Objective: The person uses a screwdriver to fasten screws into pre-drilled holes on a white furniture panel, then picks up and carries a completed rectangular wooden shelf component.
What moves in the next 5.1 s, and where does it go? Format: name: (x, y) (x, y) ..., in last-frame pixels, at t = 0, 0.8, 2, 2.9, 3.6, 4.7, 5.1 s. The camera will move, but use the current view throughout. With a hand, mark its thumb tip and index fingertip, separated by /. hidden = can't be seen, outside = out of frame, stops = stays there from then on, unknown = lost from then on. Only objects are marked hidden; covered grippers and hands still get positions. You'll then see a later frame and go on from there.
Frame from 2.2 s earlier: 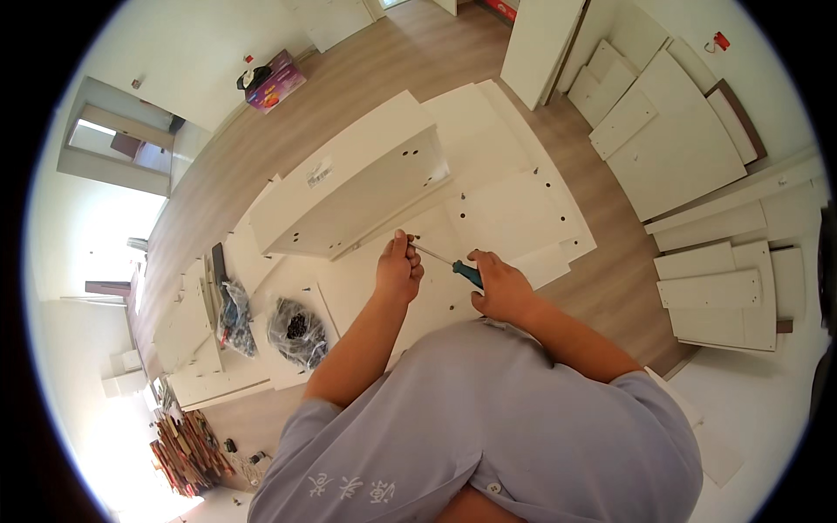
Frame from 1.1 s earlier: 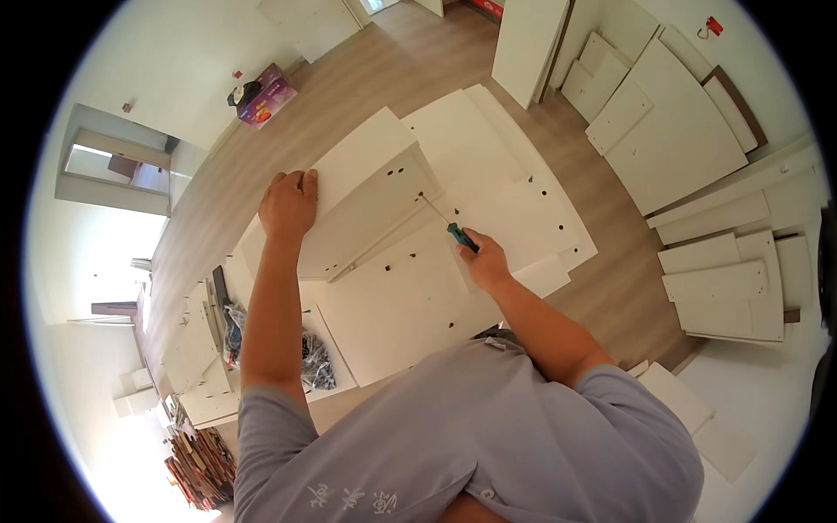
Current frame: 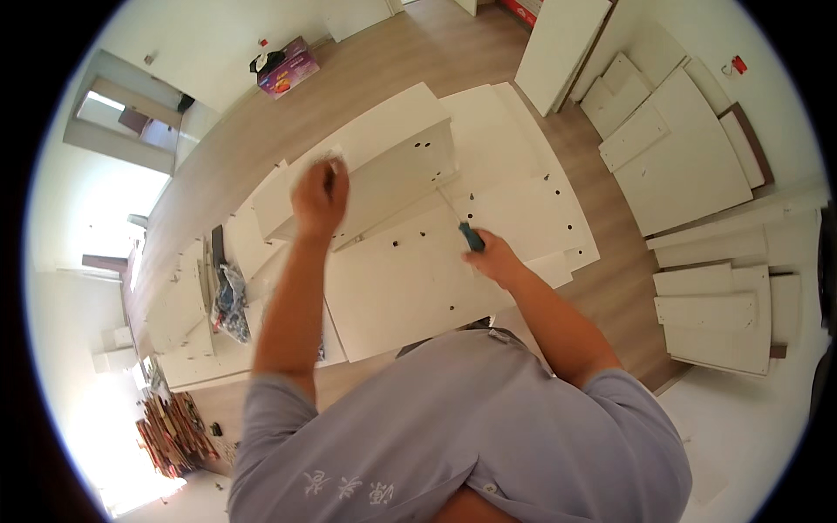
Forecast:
teal-handled screwdriver: (464, 226) (466, 275) (463, 230) (459, 215) (451, 213) (533, 282) (537, 207)
white wooden drawer box: (366, 170) (366, 170) (366, 170) (366, 170) (366, 170) (364, 177) (294, 228)
left hand: (340, 168)/(337, 167) (398, 249)/(386, 248) (425, 192)/(430, 198) (312, 152)/(306, 165) (311, 156)/(305, 166) (324, 140)/(309, 173) (187, 266)/(210, 244)
right hand: (464, 256)/(467, 236) (473, 305)/(474, 279) (473, 250)/(477, 239) (461, 236)/(470, 219) (449, 240)/(451, 228) (527, 312)/(532, 289) (519, 235)/(517, 225)

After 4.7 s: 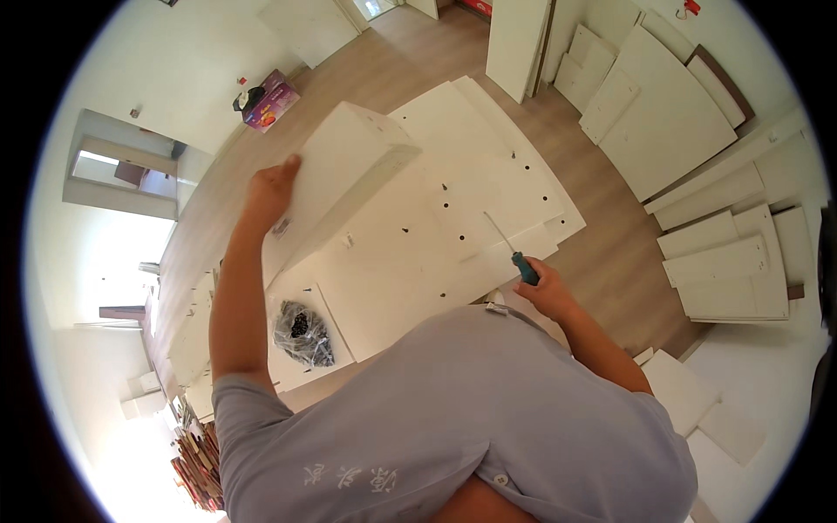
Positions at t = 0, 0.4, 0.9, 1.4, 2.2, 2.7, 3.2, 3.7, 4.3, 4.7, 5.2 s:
teal-handled screwdriver: (517, 258) (493, 180) (424, 227) (439, 252) (324, 344) (286, 371) (201, 370) (164, 353) (176, 325) (173, 340) (154, 374)
white wooden drawer box: (333, 183) (280, 237) (314, 278) (332, 281) (290, 316) stops
small dark screw fastener: hidden hidden hidden hidden hidden (241, 366) (239, 329) (245, 318) stops
left hand: (295, 157)/(289, 189) (194, 286)/(211, 264) (268, 302)/(280, 285) (273, 288)/(284, 274) (252, 305)/(267, 286) (245, 370)/(242, 362) (247, 333)/(243, 323) (254, 327)/(253, 317) (254, 322)/(255, 315) stops
right hand: (515, 287)/(518, 265) (481, 209)/(478, 201) (420, 270)/(428, 253) (430, 292)/(433, 275) (342, 373)/(335, 341) (309, 392)/(287, 373) (215, 387)/(166, 381) (149, 331)/(134, 322) (148, 293)/(135, 282) (154, 310)/(134, 302) (140, 365)/(130, 343)

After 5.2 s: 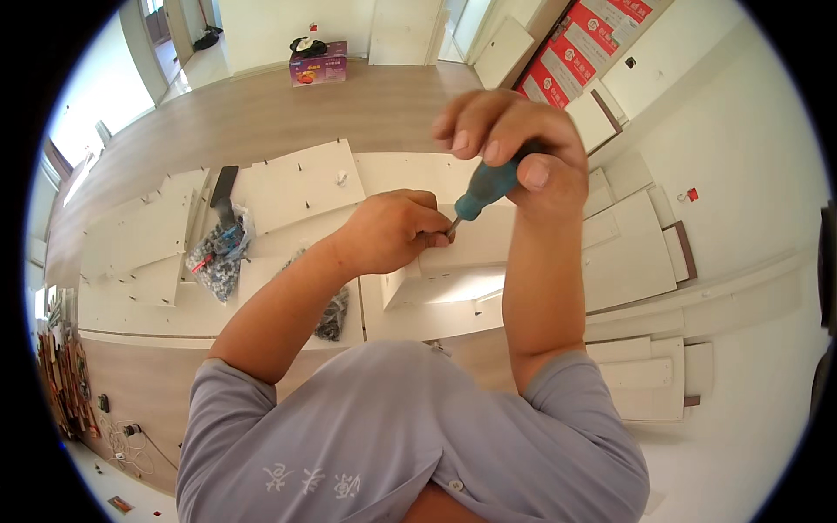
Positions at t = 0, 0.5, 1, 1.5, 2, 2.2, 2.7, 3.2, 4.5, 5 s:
teal-handled screwdriver: (472, 203) (479, 209) (526, 222) (525, 249) (515, 252) (498, 259) (491, 230) (473, 168) (472, 186) (577, 233)
small dark screw fastener: hidden hidden hidden hidden (383, 271) (395, 278) (439, 239) (445, 214) (441, 225) (441, 225)
left hand: (439, 239)/(443, 237) (436, 231)/(441, 227) (353, 239)/(363, 231) (344, 255)/(351, 246) (383, 274)/(386, 264) (408, 294)/(401, 275) (433, 257)/(436, 240) (445, 225)/(440, 222) (348, 214)/(356, 196) (320, 255)/(342, 250)
right hand: (515, 178)/(483, 135) (523, 136)/(525, 131) (640, 180)/(623, 173) (637, 218)/(622, 205) (651, 221)/(636, 209) (634, 220)/(616, 209) (543, 215)/(544, 153) (469, 111)/(486, 79) (536, 100)/(509, 111) (699, 199)/(686, 208)

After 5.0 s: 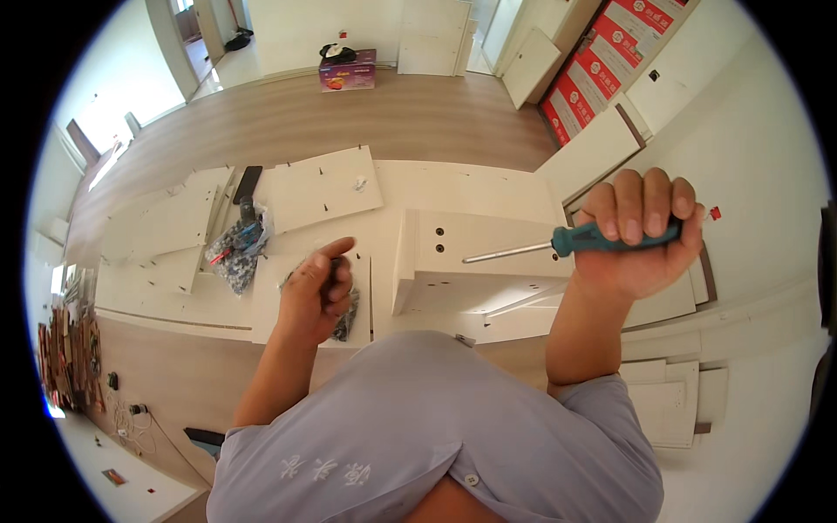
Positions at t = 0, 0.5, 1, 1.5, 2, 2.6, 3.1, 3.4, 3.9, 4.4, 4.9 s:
teal-handled screwdriver: (565, 242) (638, 279) (670, 256) (632, 231) (627, 209) (623, 227) (613, 223) (639, 204) (619, 178) (623, 228) (626, 210)
small dark screw fastener: hidden (511, 302) (560, 262) (553, 249) stops
small dark screw fastener: hidden hidden hidden hidden hidden hidden hidden (507, 202) (508, 204) (491, 184) (544, 227)
left hand: (323, 255)/(345, 251) (500, 311)/(505, 292) (552, 271)/(552, 258) (550, 251)/(543, 250) (551, 247)/(545, 242) (542, 246)/(539, 246) (500, 202)/(510, 188) (505, 182)/(514, 184) (502, 175)/(507, 197) (478, 162)/(492, 177) (544, 231)/(541, 227)
right hand: (701, 205)/(684, 215) (731, 241)/(722, 253) (733, 224)/(714, 237) (649, 167)/(610, 182) (630, 211)/(604, 202) (626, 175)/(604, 178) (626, 151)/(607, 154) (689, 141)/(671, 141) (688, 138)/(665, 129) (658, 277)/(652, 239) (642, 165)/(640, 152)

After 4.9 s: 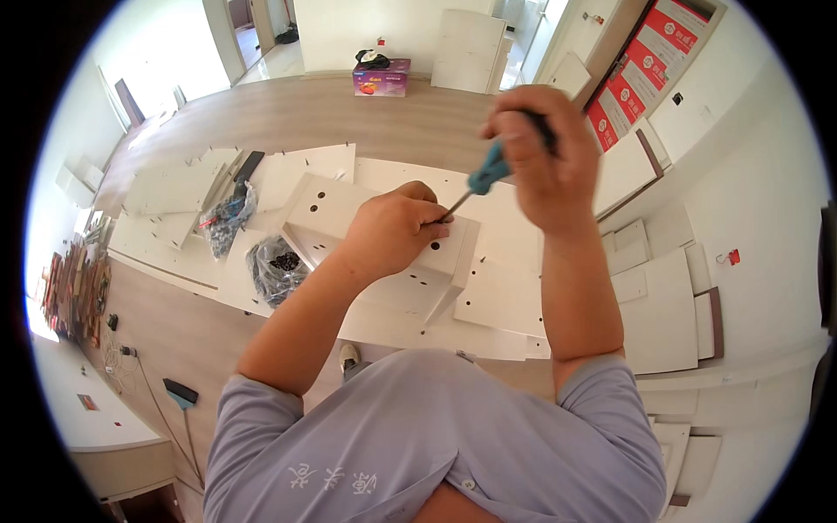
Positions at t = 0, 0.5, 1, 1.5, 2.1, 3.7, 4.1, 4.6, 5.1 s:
teal-handled screwdriver: (481, 180) (433, 134) (463, 180) (444, 167) (422, 197) (531, 250) (458, 217) (382, 185) (293, 185)
white wooden drawer box: (382, 242) (382, 242) (382, 242) (382, 242) (382, 242) (395, 261) (385, 254) (319, 220) (243, 196)
left hand: (439, 223)/(441, 220) (437, 221)/(438, 218) (445, 223)/(435, 221) (443, 220)/(434, 222) (443, 233)/(438, 234) (300, 279)/(297, 260) (342, 301)/(345, 299) (282, 304)/(286, 294) (252, 232)/(258, 219)
right hand: (502, 117)/(500, 101) (408, 109)/(421, 104) (454, 104)/(456, 100) (421, 111)/(420, 86) (440, 112)/(439, 111) (504, 226)/(508, 234) (402, 198)/(441, 210) (349, 201)/(385, 191) (332, 78)/(317, 67)

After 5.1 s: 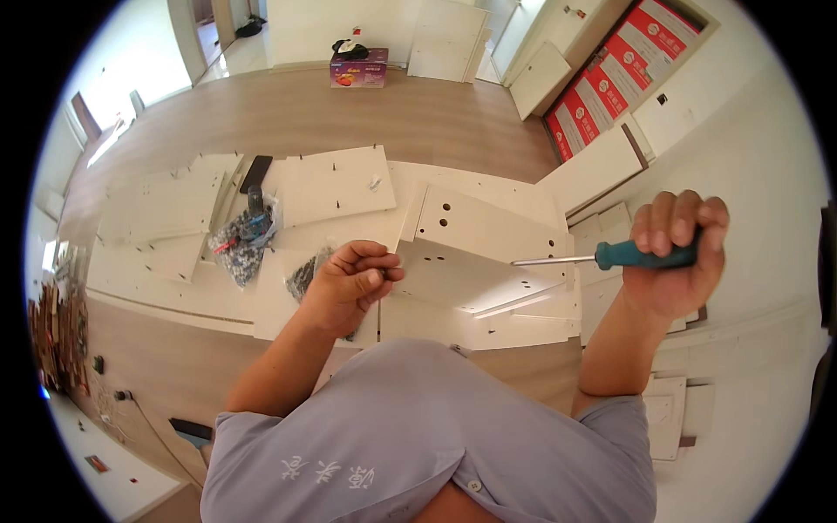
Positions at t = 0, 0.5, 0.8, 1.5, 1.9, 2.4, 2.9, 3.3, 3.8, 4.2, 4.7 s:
teal-handled screwdriver: (605, 256) (534, 278) (533, 257) (483, 174) (472, 168) (473, 188) (457, 187) (466, 185) (527, 201) (582, 239) (582, 238)
small dark screw fastener: (388, 273) (420, 277) (425, 240) (453, 212) (452, 205) (452, 212) (446, 215) stops
left hand: (374, 268)/(376, 250) (400, 254)/(415, 253) (403, 221)/(419, 216) (447, 217)/(451, 209) (452, 217)/(452, 214) (449, 221)/(450, 220) (446, 225)/(445, 225) (432, 204)/(438, 198) (345, 288)/(351, 280) (343, 287)/(346, 282) (339, 274)/(339, 274)
right hand: (714, 232)/(702, 213) (650, 274)/(640, 252) (668, 289)/(653, 254) (479, 116)/(481, 110) (462, 103)/(455, 99) (465, 169)/(455, 128) (471, 121)/(427, 128) (495, 107)/(484, 108) (638, 162)/(606, 149) (691, 228)/(670, 211) (681, 220)/(667, 214)

